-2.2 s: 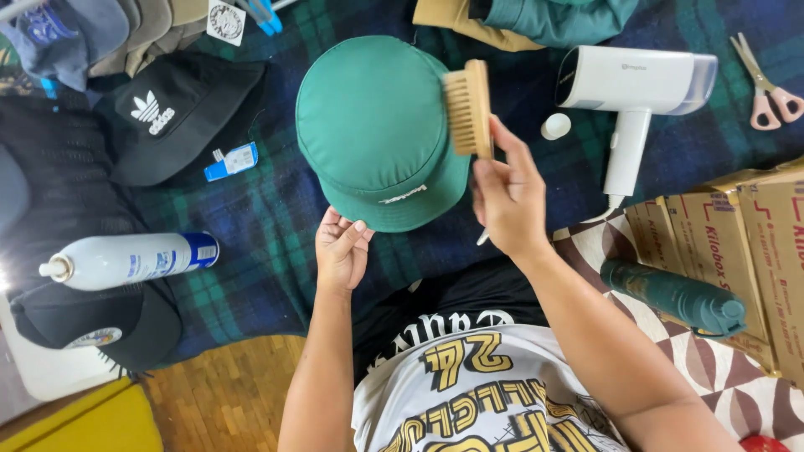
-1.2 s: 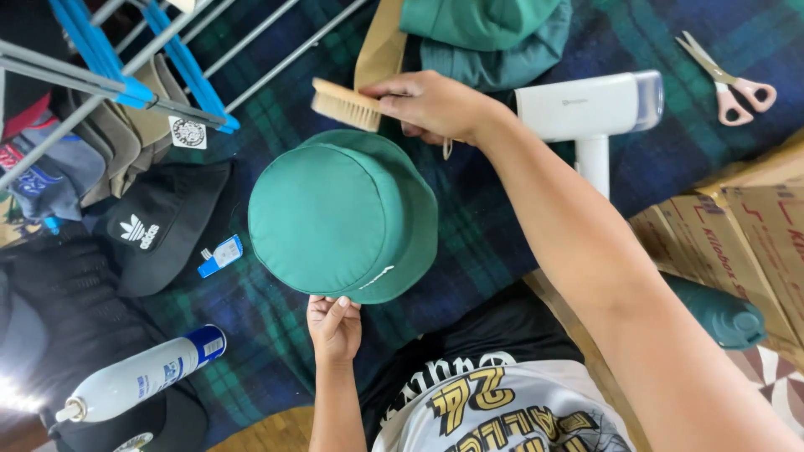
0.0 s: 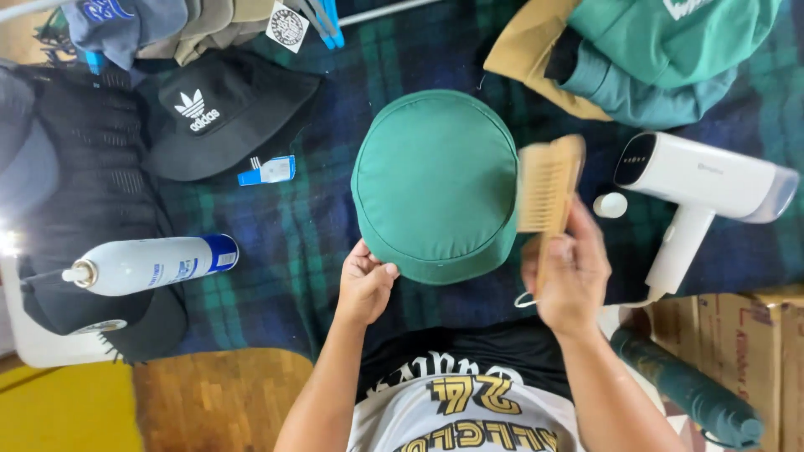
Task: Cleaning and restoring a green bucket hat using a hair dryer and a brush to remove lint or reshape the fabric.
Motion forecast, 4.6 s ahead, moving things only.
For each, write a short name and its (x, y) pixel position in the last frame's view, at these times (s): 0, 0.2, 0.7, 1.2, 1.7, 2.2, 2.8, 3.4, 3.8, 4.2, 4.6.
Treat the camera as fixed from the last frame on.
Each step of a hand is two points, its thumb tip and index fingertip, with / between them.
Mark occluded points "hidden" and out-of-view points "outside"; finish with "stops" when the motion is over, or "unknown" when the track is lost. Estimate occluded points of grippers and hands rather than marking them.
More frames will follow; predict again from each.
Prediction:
green bucket hat: (436, 186) (442, 186) (441, 176) (439, 179) (438, 177) (437, 166) (431, 162) (429, 169) (441, 178) (443, 182) (436, 183)
wooden brush: (550, 207) (562, 184) (442, 285) (391, 287) (520, 281) (559, 203) (568, 210) stops
white handheld steamer (hair dryer shaped): (701, 188) (701, 188) (701, 188) (701, 188) (701, 188) (701, 188) (701, 188) (701, 188) (701, 188) (714, 190) (734, 290)
left hand: (398, 266)/(385, 235) (400, 266)/(387, 236) (397, 263)/(386, 235) (339, 248)/(371, 224) (331, 245)/(368, 226) (394, 251)/(378, 225) (345, 203)/(349, 210) (346, 185)/(348, 198) (432, 271)/(436, 251) (464, 274)/(471, 262) (456, 266)/(455, 238)
right hand: (563, 232)/(573, 186) (566, 209)/(583, 170) (448, 321)/(448, 292) (391, 320)/(376, 296) (504, 321)/(509, 298) (535, 230)/(535, 216) (519, 191)/(523, 189) (517, 162)/(523, 162) (677, 228)/(722, 225) (674, 242)/(691, 245) (656, 349)/(680, 308)

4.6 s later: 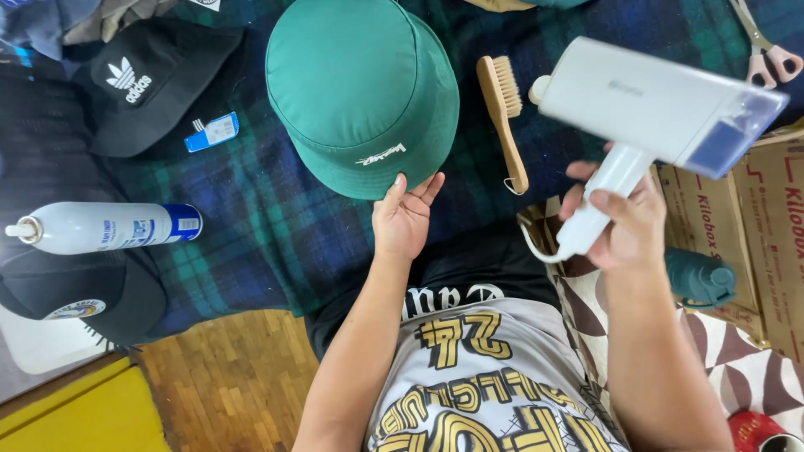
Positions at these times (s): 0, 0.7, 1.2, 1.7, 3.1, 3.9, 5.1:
green bucket hat: (362, 95) (363, 103) (374, 108) (373, 113) stops
white handheld steamer (hair dryer shaped): (651, 119) (489, 191) (503, 198) (502, 205) (542, 168) (507, 191) (481, 214)
left hand: (400, 176)/(397, 152) (370, 188)/(375, 180) (373, 192)/(381, 183) (375, 188)/(379, 178) (322, 255)/(318, 226) (283, 219)/(318, 223) (368, 199)/(364, 200)
right hand: (590, 196)/(607, 154) (473, 237)/(481, 233) (473, 242)/(483, 233) (491, 239)/(493, 234) (513, 223)/(507, 236) (485, 219)/(497, 200) (469, 227)/(483, 200)

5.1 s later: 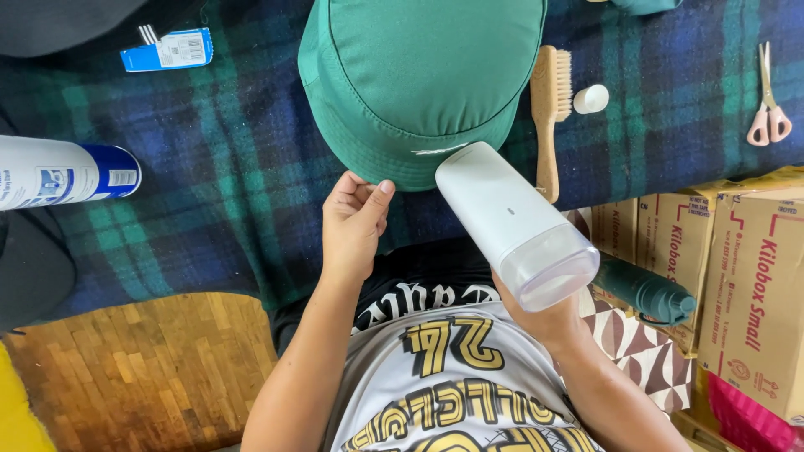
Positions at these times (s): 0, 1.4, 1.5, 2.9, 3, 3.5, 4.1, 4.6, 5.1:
white handheld steamer (hair dryer shaped): (515, 223) (520, 219) (541, 208) (483, 236) (509, 222) (525, 217) (594, 147) (593, 142) (496, 229)
left hand: (387, 183)/(381, 183) (389, 184)/(378, 185) (389, 185)/(378, 186) (380, 179)/(377, 180) (379, 181)/(374, 182) (380, 178)/(377, 177) (418, 187)/(423, 181) (417, 186)/(424, 185) (340, 156)/(346, 156)
right hand: (501, 236)/(527, 212) (485, 241)/(509, 218) (492, 238)/(516, 218) (489, 241)/(500, 244) (497, 233)/(508, 238) (523, 229)/(529, 231) (542, 190)/(537, 210) (538, 210)/(541, 206) (491, 248)/(508, 227)

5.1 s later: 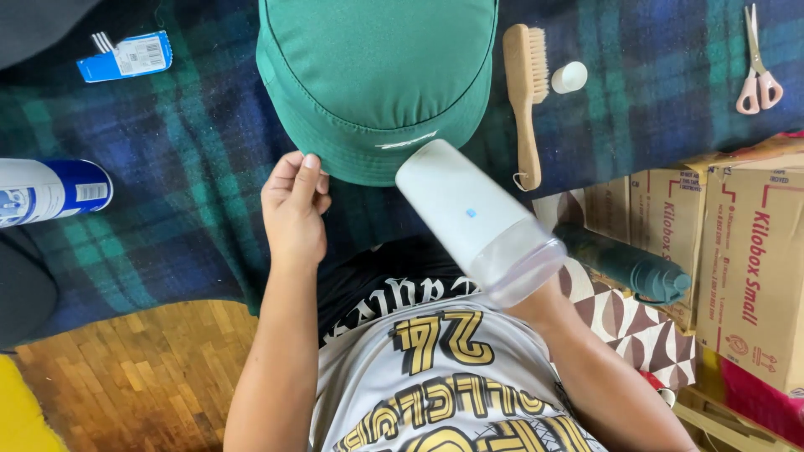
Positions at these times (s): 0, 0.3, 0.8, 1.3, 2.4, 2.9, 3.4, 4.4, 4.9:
green bucket hat: (376, 78) (376, 79) (382, 82) (378, 77) (378, 77) (378, 77) (378, 77) (382, 35) (374, 32)
white handheld steamer (hair dryer shaped): (477, 221) (418, 239) (469, 227) (394, 235) (311, 220) (457, 225) (562, 137) outside (578, 83)
left hand: (312, 157)/(320, 156) (294, 142)/(307, 146) (293, 146)/(305, 143) (212, 151)/(278, 122) (220, 126)/(212, 99) (222, 127)/(213, 100) (352, 195)/(338, 166) (394, 195)/(405, 178) (390, 199)/(395, 177)
right hand: (475, 240)/(489, 218) (430, 274)/(447, 235) (474, 273)/(490, 233) (405, 280)/(423, 239) (356, 260)/(365, 225) (462, 270)/(490, 212) (521, 180)/(524, 187) (572, 38)/(561, 23) (560, 142)/(551, 127)

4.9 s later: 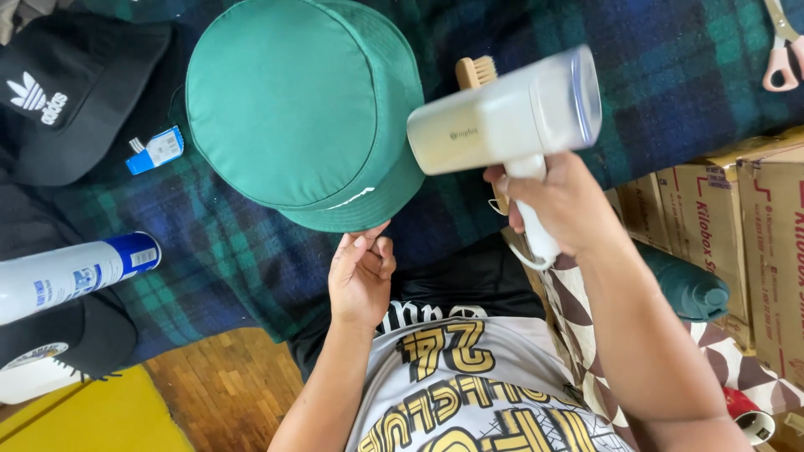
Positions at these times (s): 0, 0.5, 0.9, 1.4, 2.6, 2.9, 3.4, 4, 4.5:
green bucket hat: (304, 113) (316, 129) (318, 143) (317, 141) (314, 120) (313, 116) (318, 121) (297, 119) (304, 133)
white handheld steamer (hair dryer shaped): (507, 119) (461, 243) (431, 258) (496, 210) outside outside (509, 39) (473, 36) outside
left hand: (364, 241)/(368, 219) (304, 232)/(317, 224) (290, 218)/(309, 227) (293, 218)/(314, 227) (305, 236)/(326, 249) (294, 229)/(324, 247) (273, 196)/(277, 185) (241, 180)/(251, 160) (442, 277)/(422, 222)
right hand: (496, 180)/(493, 163) (459, 273)/(465, 256) (449, 289)/(457, 261) (466, 247)/(474, 258) (472, 42)/(468, 37) (459, 25)/(454, 14) (507, 107)/(498, 90) (470, 108)/(471, 94) (450, 69)/(455, 52)

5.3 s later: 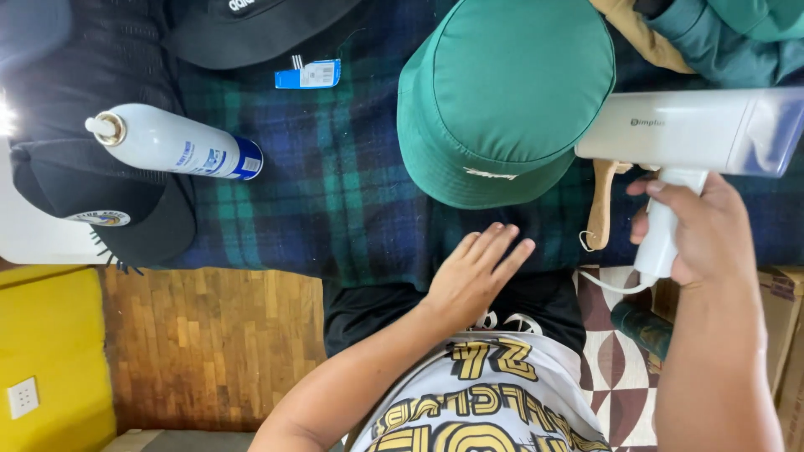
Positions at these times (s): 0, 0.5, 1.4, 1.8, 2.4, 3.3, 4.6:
white handheld steamer (hair dryer shaped): (688, 136) (648, 220) (502, 268) (428, 241) (339, 181) (334, 60) outside
left hand: (505, 281)/(525, 243) (502, 278)/(511, 280) (387, 167)/(386, 145) (353, 128)/(365, 104) (253, 154)/(288, 117) (363, 144)/(379, 162) (393, 158)/(410, 168)
right hand: (652, 187)/(655, 179) (609, 263)/(602, 277) (513, 308)/(538, 281) (452, 283)/(470, 257) (379, 236)/(378, 168) (361, 62)/(363, 43) outside

